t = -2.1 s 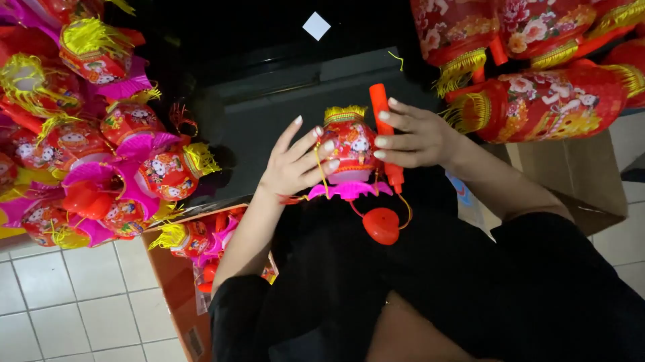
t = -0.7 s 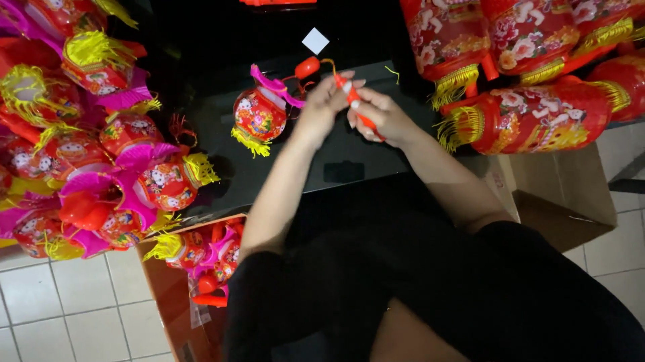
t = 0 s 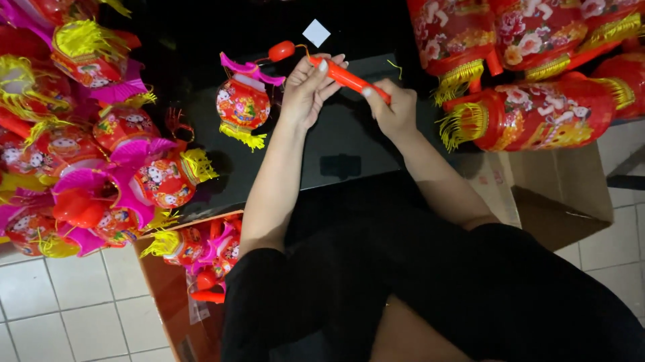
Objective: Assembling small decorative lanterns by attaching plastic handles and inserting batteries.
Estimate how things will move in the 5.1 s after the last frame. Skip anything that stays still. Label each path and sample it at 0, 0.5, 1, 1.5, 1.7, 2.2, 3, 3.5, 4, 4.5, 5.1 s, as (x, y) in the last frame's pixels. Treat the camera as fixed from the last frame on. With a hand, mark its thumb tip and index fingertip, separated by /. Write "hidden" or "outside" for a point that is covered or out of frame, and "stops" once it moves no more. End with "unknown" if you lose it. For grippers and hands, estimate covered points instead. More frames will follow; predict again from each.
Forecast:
red plastic handle tube: (353, 81) (356, 80) (355, 82) (355, 81) (356, 80) (318, 97) (309, 72) (348, 29) (333, 60) (360, 39) (347, 71)
blue and white battery: hidden hidden hidden hidden hidden hidden hidden (302, 73) (335, 56) (329, 52) (319, 44)
blue and white battery: hidden hidden hidden hidden hidden hidden hidden (321, 77) (330, 71) (358, 62) (396, 49)
left hand: (325, 65)/(329, 58) (327, 68)/(330, 57) (327, 68)/(329, 60) (325, 66)/(327, 62) (323, 62)/(330, 60) (304, 54)/(316, 53) (299, 52)/(319, 48) (297, 50)/(308, 48) (301, 53)/(315, 50) (313, 54)/(316, 46) (314, 57)/(317, 49)
right hand: (367, 89)/(368, 100) (373, 86)/(374, 95) (370, 88)/(370, 99) (373, 88)/(372, 95) (367, 91)/(373, 78) (326, 111)/(315, 111) (310, 65)/(311, 61) (339, 41)/(349, 15) (325, 79)/(331, 58) (357, 50)/(362, 26) (348, 87)/(354, 74)

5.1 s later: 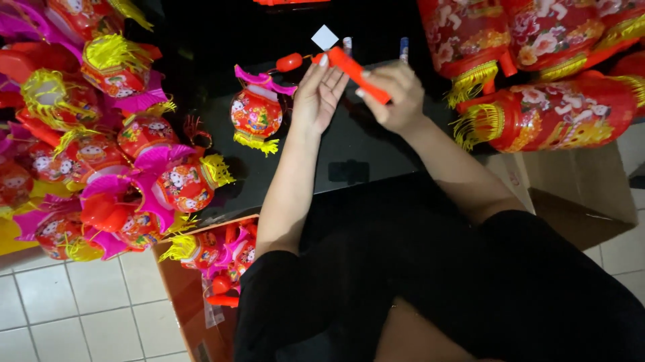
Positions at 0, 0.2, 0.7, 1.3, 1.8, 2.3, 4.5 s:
small red lantern with pink roof and yellow fringe: (256, 113) (256, 113) (256, 113) (256, 113) (256, 113) (256, 113) (218, 297)
left hand: (326, 62)/(329, 54) (316, 60)/(322, 54) (313, 60)/(323, 48) (323, 65)/(322, 49) (321, 67)/(320, 47) (322, 66)/(321, 46) (198, 310)/(203, 308)
right hand: (360, 90)/(366, 77) (356, 86)/(355, 80) (361, 84)/(355, 77) (360, 87)/(372, 69) (365, 83)/(366, 84) (368, 79)/(367, 77) (228, 258)/(236, 259)

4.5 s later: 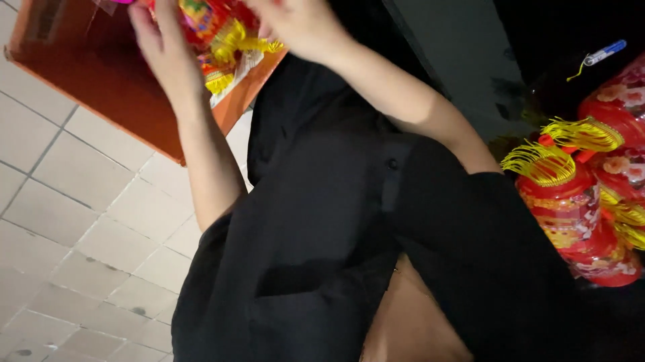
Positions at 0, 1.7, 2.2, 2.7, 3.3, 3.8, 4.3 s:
small red lantern with pink roof and yellow fringe: hidden hidden hidden (631, 15) outside outside outside
left hand: outside/(167, 2) outside outside unknown

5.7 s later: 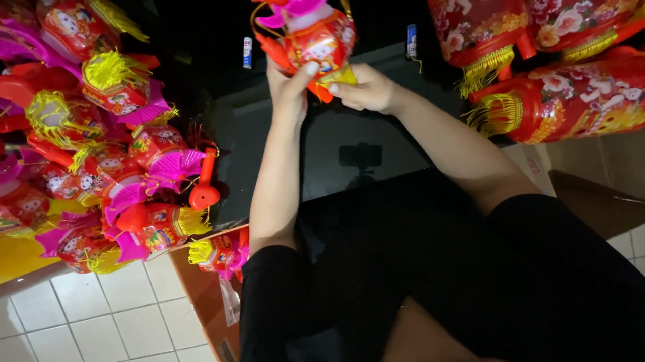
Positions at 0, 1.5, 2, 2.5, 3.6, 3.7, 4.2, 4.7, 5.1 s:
small red lantern with pink roof and yellow fringe: (319, 42) (326, 87) (282, 85) (318, 111) (302, 130) (303, 132) (300, 130) (336, 133) (346, 123)
red plastic handle tube: (284, 62) hidden hidden hidden (387, 91) (389, 91) (385, 96) (376, 99) (390, 97)
left hand: (314, 65)/(295, 37) (295, 110)/(285, 90) (294, 114)/(223, 70) (337, 139)/(310, 100) (305, 148)/(301, 118) (305, 149)/(304, 119) (301, 148)/(301, 117) (328, 151)/(320, 124) (367, 164)/(348, 118)

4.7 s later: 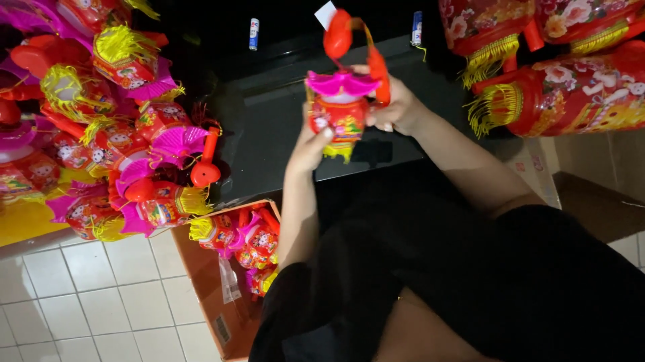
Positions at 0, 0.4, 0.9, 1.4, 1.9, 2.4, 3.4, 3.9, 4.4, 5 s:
small red lantern with pink roof and yellow fringe: (339, 113) (347, 103) (359, 76) (345, 105) (368, 82) (338, 124) (308, 126) (245, 103) stops
red plastic handle tube: (380, 78) (393, 75) (417, 55) (403, 75) (423, 60) (398, 99) (384, 76) (376, 71) (375, 70) (372, 67)
left hand: (331, 130)/(325, 105) (369, 146)/(353, 99) (351, 134)/(371, 131) (354, 163)/(368, 150) (321, 142)/(333, 151) (345, 152)/(307, 88) (313, 136)/(301, 109) (330, 139)/(329, 123) (359, 59)/(370, 37) (342, 58)/(348, 47)
right hand: (368, 120)/(356, 73) (364, 113)/(357, 69) (381, 88)/(383, 43) (380, 116)/(369, 59) (393, 94)/(392, 48) (372, 133)/(375, 59) (380, 99)/(375, 81) (378, 62)/(374, 75) (375, 64)/(368, 68) (379, 72)/(380, 52)

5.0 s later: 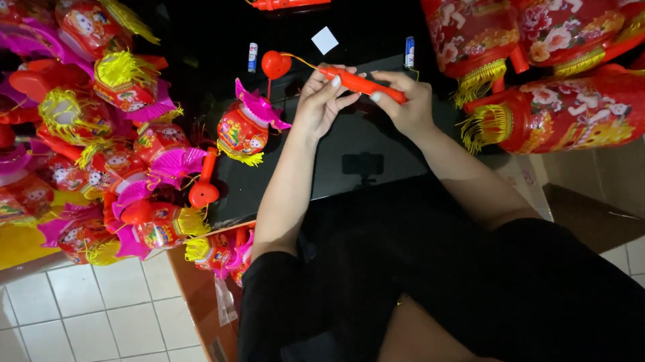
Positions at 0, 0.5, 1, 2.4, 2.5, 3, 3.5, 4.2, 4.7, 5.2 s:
blue and white battery: (409, 52) (409, 52) (409, 52) (409, 52) (409, 52) (409, 52) (409, 52) (381, 56) stops
red plastic handle tube: (367, 87) (366, 82) (358, 83) (362, 87) (372, 71) (354, 81) (332, 75) (333, 75) (343, 83) (346, 88)
left hand: (338, 80)/(344, 69) (334, 76)/(332, 71) (323, 70)/(326, 69) (327, 70)/(328, 71) (324, 68)/(328, 66) (339, 88)/(345, 91) (315, 87)/(323, 88) (317, 86)/(325, 91) (327, 96)/(330, 98) (328, 101)/(333, 99)
right hand: (374, 93)/(375, 74) (375, 90)/(380, 78) (374, 97)/(377, 70) (368, 96)/(376, 80) (383, 86)/(388, 67) (361, 105)/(361, 74) (378, 61)/(396, 27) (383, 56)/(377, 33) (390, 47)/(383, 38) (376, 59)/(378, 46)

